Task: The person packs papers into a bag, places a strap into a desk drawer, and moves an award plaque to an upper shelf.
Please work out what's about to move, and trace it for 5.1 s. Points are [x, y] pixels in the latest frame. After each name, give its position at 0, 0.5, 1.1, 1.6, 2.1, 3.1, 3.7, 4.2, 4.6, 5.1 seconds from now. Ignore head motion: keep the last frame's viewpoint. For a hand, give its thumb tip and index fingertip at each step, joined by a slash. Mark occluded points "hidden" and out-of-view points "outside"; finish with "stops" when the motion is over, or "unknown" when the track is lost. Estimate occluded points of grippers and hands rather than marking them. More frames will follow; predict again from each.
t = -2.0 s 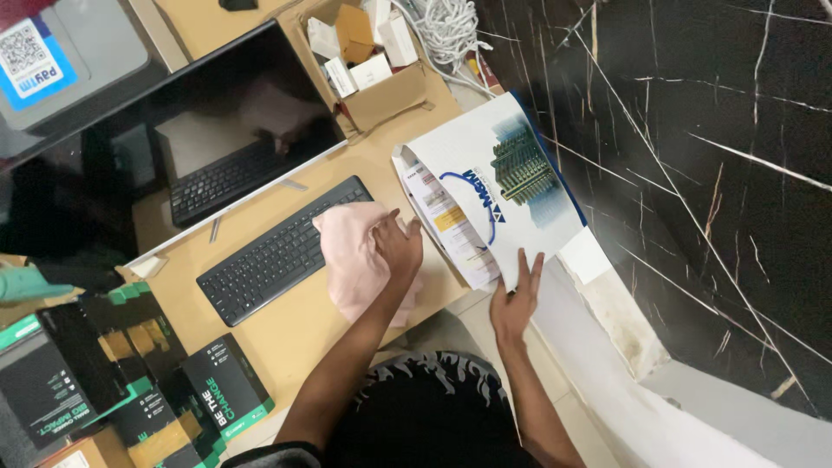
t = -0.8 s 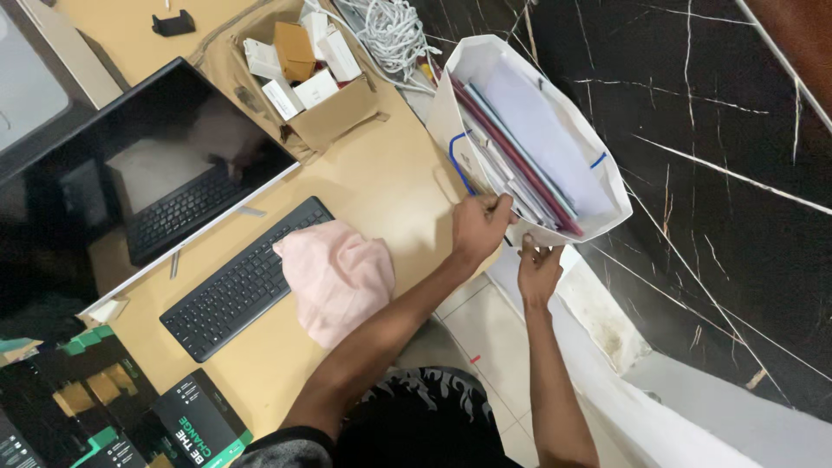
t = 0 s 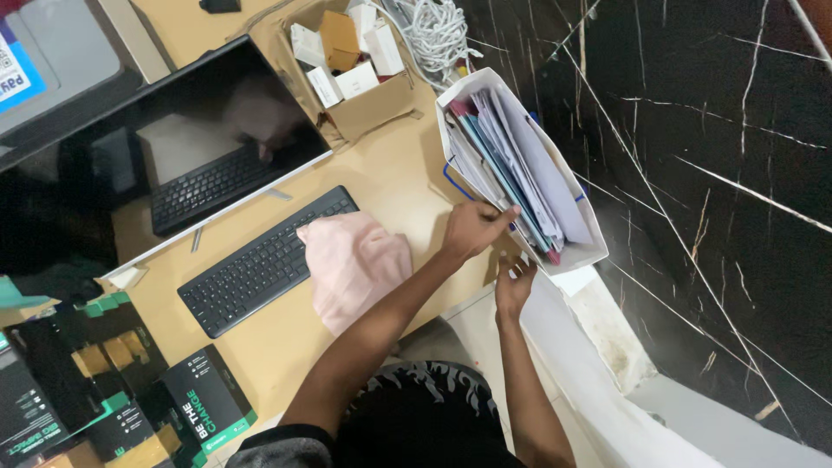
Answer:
white paper bag with documents: [517, 175] [515, 175] [509, 151] stops
pink cloth: [354, 266] [354, 266] [412, 238] [261, 270] [331, 218] [208, 326] [220, 346] [227, 370] [218, 372] [145, 365]
black strap: hidden hidden [54, 299] [54, 299] [54, 299] [54, 299] [54, 299] [54, 299] [54, 299] [66, 312]
left hand: [520, 212]/[501, 229] [492, 223]/[477, 242] [325, 263]/[307, 246] [262, 305]/[216, 273] [127, 307]/[85, 307] [185, 350]/[176, 338] [173, 367]/[162, 354] [176, 390]/[168, 368] [126, 395]/[128, 375] outside
right hand: [503, 256]/[530, 255] [459, 256]/[475, 245] [386, 258]/[397, 231] [224, 291]/[225, 266] [317, 214]/[322, 199] [138, 324]/[152, 315] [144, 339]/[165, 336] [132, 384]/[151, 374] [113, 383]/[134, 370] [33, 373]/[61, 361]

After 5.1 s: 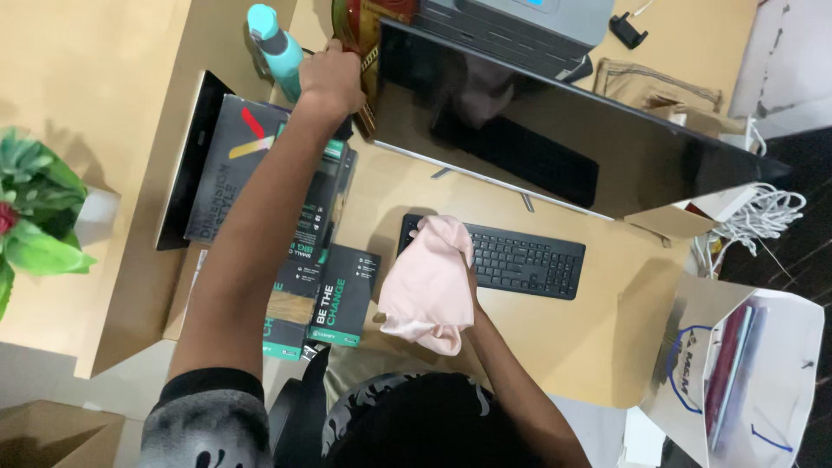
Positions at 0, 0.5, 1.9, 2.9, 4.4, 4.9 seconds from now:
pink cloth: [428, 283] [419, 236] [525, 328] [522, 349] [407, 375] [363, 352]
white charger plug: hidden hidden hidden [466, 346] [379, 369] [305, 328]
black strap: [341, 126] [348, 144] [461, 319] [457, 309] stops
left hand: [353, 93]/[348, 70] [345, 88]/[346, 89] [461, 328]/[471, 325] [471, 371]/[475, 357] [389, 401]/[379, 388] [304, 344]/[304, 335]
right hand: [424, 247]/[417, 239] [413, 207]/[410, 205] [537, 312]/[530, 305] [509, 352]/[512, 339] [403, 380]/[410, 364] [366, 349]/[373, 337]

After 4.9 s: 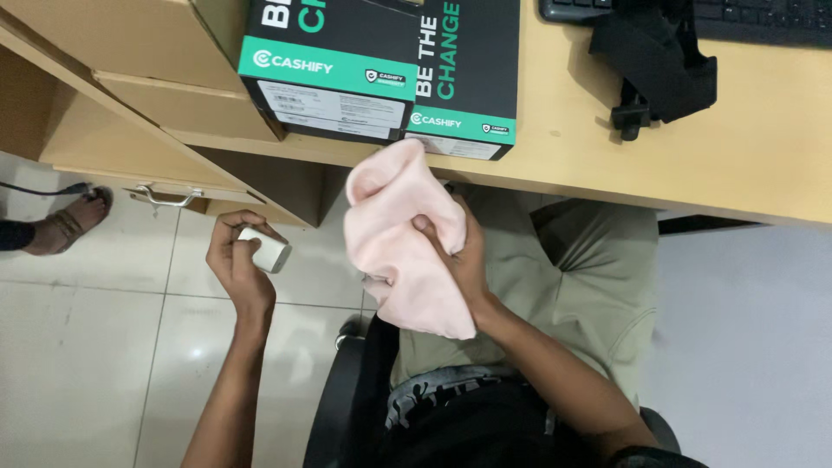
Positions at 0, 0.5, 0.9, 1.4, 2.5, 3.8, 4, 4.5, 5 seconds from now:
pink cloth: [406, 237] [306, 218] [265, 217] [327, 192] [319, 271] outside outside [823, 125] [777, 186]
black strap: [654, 65] [654, 65] [654, 65] [654, 65] [654, 65] [654, 65] [702, 39] [662, 126] [671, 138]
wooden desk drawer: [169, 190] [144, 173] [147, 180] [174, 190] [197, 221] stops
left hand: [256, 236]/[257, 217] [219, 194]/[177, 177] [213, 214]/[165, 185] [232, 242]/[192, 226] [220, 217]/[189, 211] [682, 190]/[727, 135] [703, 135]/[740, 60] [635, 144]/[656, 113] [614, 184]/[621, 152]
right hand: [413, 226]/[426, 199] [312, 197]/[327, 174] [262, 186]/[277, 160] [387, 86]/[341, 98] [331, 225]/[338, 231] [690, 236]/[685, 216] [710, 185]/[734, 154] [667, 114]/[695, 74] [637, 118]/[657, 80]

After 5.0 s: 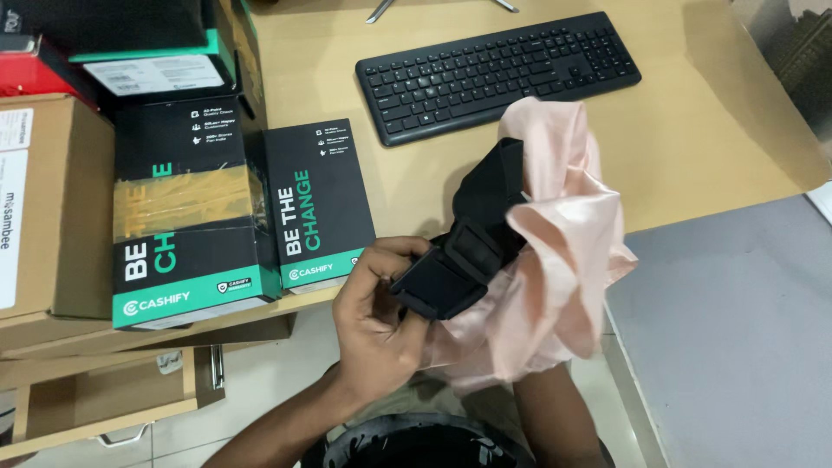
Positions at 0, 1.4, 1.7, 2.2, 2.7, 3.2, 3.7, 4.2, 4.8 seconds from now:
pink cloth: [553, 247] [402, 376] [398, 387] [397, 402] [404, 410] [414, 416] [513, 311] outside outside
black strap: [465, 241] [115, 448] [135, 432] [116, 452] hidden hidden hidden hidden hidden
wooden desk drawer: [114, 398] [114, 398] [114, 398] [114, 398] outside [109, 442] hidden hidden hidden
left hand: [433, 296]/[420, 279] outside [113, 461]/[115, 434] [158, 467]/[135, 444] [178, 447]/[131, 430] [188, 417]/[139, 397] [149, 372]/[128, 370] [447, 206]/[431, 207] outside
right hand: [441, 228]/[443, 196] [373, 352]/[370, 333] [367, 368]/[363, 347] [369, 374]/[363, 352] [379, 390]/[370, 368] [399, 387]/[388, 362] [461, 288]/[455, 258] [487, 13]/outside outside

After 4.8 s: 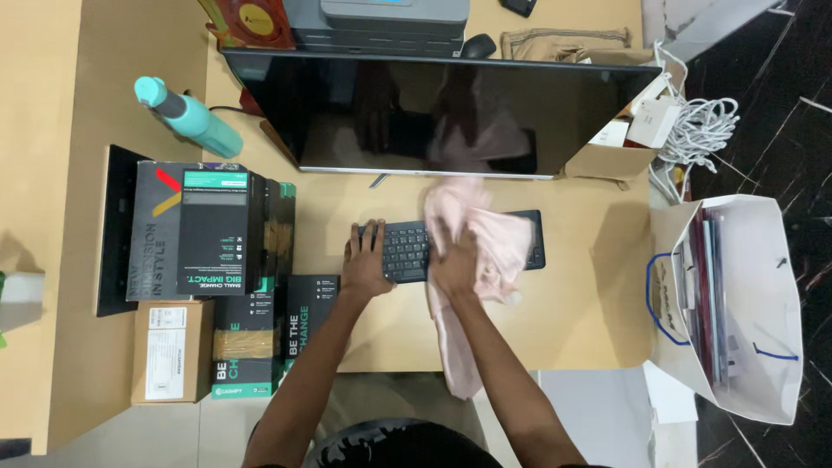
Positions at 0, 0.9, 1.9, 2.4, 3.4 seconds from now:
pink cloth: [478, 254] [402, 234] [345, 243] [339, 249] [333, 223]
gold-bordered wooden award plaque: [276, 138] [276, 138] [288, 121] [257, 97] [296, 248]
left hand: [391, 283]/[378, 223] [349, 259]/[358, 226] [272, 108]/[263, 76] [228, 78]/[221, 63] [274, 244]/[282, 253]
right hand: [438, 247]/[445, 218] [384, 198]/[386, 184] [373, 251]/[367, 222] [371, 251]/[363, 223] [324, 234]/[335, 174]

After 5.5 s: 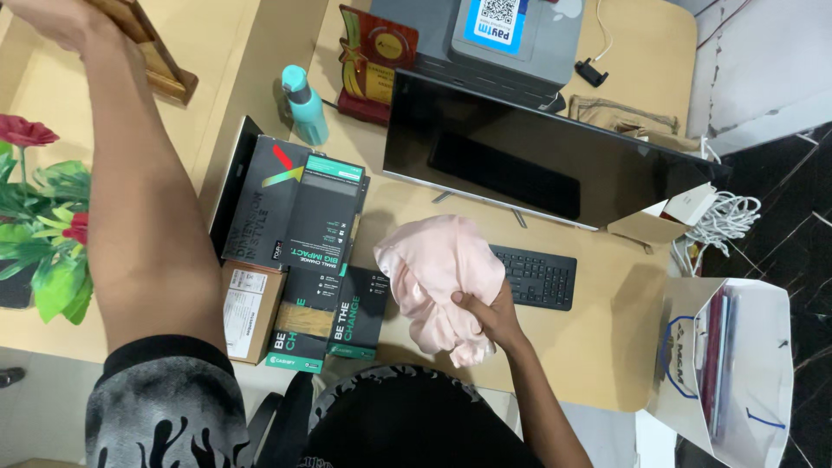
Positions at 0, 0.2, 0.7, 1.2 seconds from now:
gold-bordered wooden award plaque: hidden [124, 52] [120, 74] [119, 76]
right hand: [456, 298]/[457, 268] [466, 295]/[466, 269] [469, 297]/[468, 272] [475, 301]/[476, 269]

